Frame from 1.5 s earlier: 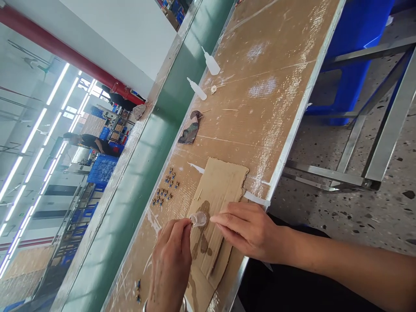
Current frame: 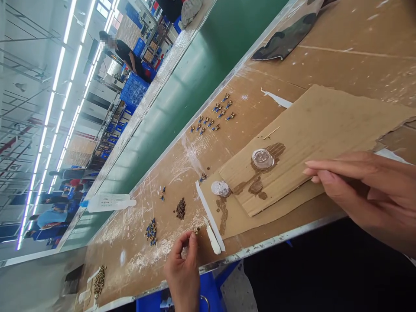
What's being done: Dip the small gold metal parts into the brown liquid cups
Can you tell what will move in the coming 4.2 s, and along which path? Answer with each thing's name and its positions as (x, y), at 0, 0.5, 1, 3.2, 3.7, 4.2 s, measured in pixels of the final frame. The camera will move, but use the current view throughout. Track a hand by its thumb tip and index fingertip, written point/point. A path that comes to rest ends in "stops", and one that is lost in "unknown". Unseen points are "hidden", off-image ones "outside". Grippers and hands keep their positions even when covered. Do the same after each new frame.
small gold and blue metal part: (196, 231) (197, 230) (199, 229) (241, 291) (242, 293) (190, 212)
right hand: (321, 173)/(309, 167) (321, 174)/(309, 168) (322, 174)/(308, 167) (257, 293)/(247, 285) (258, 296)/(251, 291) (330, 228)/(306, 220)

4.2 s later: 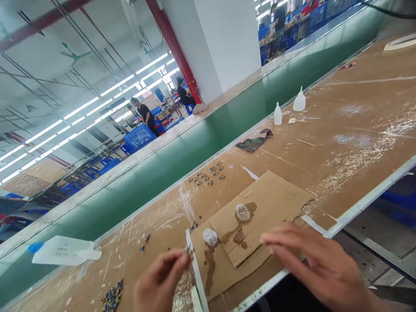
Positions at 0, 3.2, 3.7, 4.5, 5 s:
small gold and blue metal part: (142, 250) hidden hidden (175, 257) (211, 224)
left hand: (188, 241)/(185, 244) (147, 252)/(142, 252) (146, 252)/(142, 248) (174, 263)/(169, 257) (219, 227)/(212, 223)

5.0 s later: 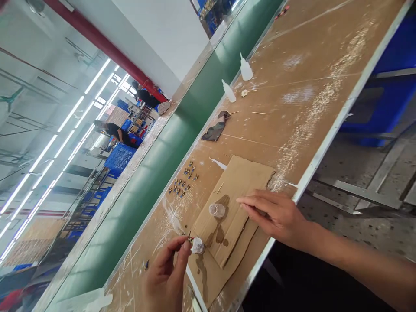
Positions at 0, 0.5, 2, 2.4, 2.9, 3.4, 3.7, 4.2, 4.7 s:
small gold and blue metal part: (189, 239) (215, 208) (165, 304) outside outside (179, 311) (179, 310) (180, 308) outside
left hand: (189, 247)/(186, 241) (213, 211)/(213, 214) (164, 310)/(159, 311) outside outside outside outside outside outside
right hand: (247, 207)/(240, 204) (250, 201)/(243, 199) (251, 207)/(243, 205) (245, 213)/(241, 207) (246, 212)/(242, 206) (244, 212)/(242, 205) (244, 214)/(242, 206) (244, 212)/(242, 207) (228, 288)/(221, 288)

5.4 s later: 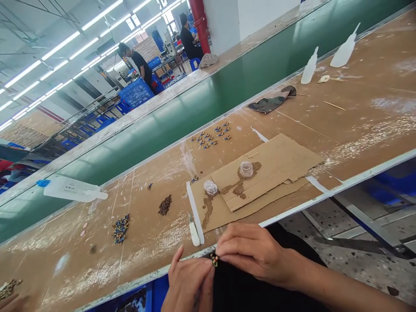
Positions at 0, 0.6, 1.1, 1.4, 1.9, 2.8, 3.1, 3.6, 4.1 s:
small gold and blue metal part: (214, 259) (218, 261) (217, 258) (217, 261) (220, 265) (215, 255) (212, 256) (169, 258) (166, 260)
left hand: (203, 260)/(209, 264) (201, 259)/(204, 254) (190, 258)/(196, 250) (206, 269)/(208, 264) (215, 272)/(222, 275) (209, 263)/(215, 264) (206, 264)/(208, 262) (116, 281)/(120, 263) outside/(3, 311)
right hand: (225, 261)/(217, 259) (228, 262)/(220, 262) (228, 257)/(220, 255) (228, 260)/(221, 259) (230, 264)/(222, 263) (223, 257)/(217, 257) (219, 250)/(217, 255) (187, 232)/(188, 239) (173, 234)/(179, 228)

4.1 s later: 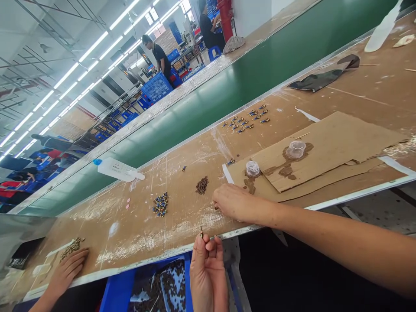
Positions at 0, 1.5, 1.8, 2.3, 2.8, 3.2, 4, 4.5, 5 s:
small gold and blue metal part: (202, 234) (220, 241) (221, 242) (239, 237) (251, 252) (253, 260) (255, 262) (239, 248) (244, 254)
small white-handled knife: hidden (230, 203) (228, 210) (250, 228) (267, 246) (271, 250) (272, 253) (255, 235) (264, 246)
left hand: (74, 252)/(87, 251) (221, 249)/(216, 247) (224, 250)/(218, 245) (239, 245)/(233, 242) (252, 255)/(246, 250) (253, 266)/(246, 258) (256, 268)/(247, 261) (238, 252)/(235, 246) (248, 262)/(238, 254)
right hand: (214, 208)/(218, 204) (234, 211)/(233, 205) (242, 213)/(236, 215) (256, 233)/(247, 232) (260, 255)/(266, 263) (263, 262)/(275, 270) (266, 267)/(274, 272) (258, 239)/(267, 252) (255, 260)/(264, 267)

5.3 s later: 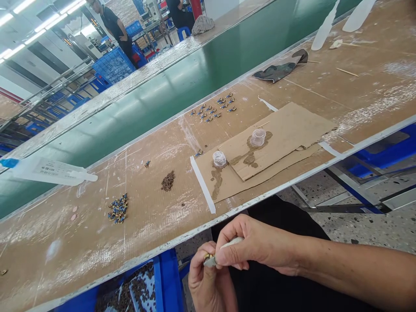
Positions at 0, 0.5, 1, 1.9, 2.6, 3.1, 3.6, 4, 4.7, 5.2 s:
small gold and blue metal part: (209, 257) (209, 257) (209, 260) (210, 268) (200, 246) (204, 256) (206, 261) (199, 247) (202, 255) (203, 265)
small white-handled knife: (225, 248) (225, 249) (225, 249) (227, 253) (211, 239) (220, 245) (222, 247) (215, 228) (213, 252) (209, 257)
left hand: (213, 263)/(204, 256) (212, 265)/(205, 258) (212, 266)/(203, 260) (213, 278)/(201, 270) (198, 251)/(198, 247) (207, 263)/(199, 257) (209, 268)/(202, 263) (199, 254)/(195, 249) (206, 260)/(197, 255) (204, 270)/(200, 268)
right hand: (218, 265)/(227, 270) (218, 267)/(226, 270) (220, 268)/(228, 270) (222, 278)/(224, 275) (213, 239)/(222, 248) (213, 263)/(218, 266) (215, 265)/(223, 265) (212, 224)/(226, 235) (210, 258)/(217, 263) (212, 256)/(224, 262)

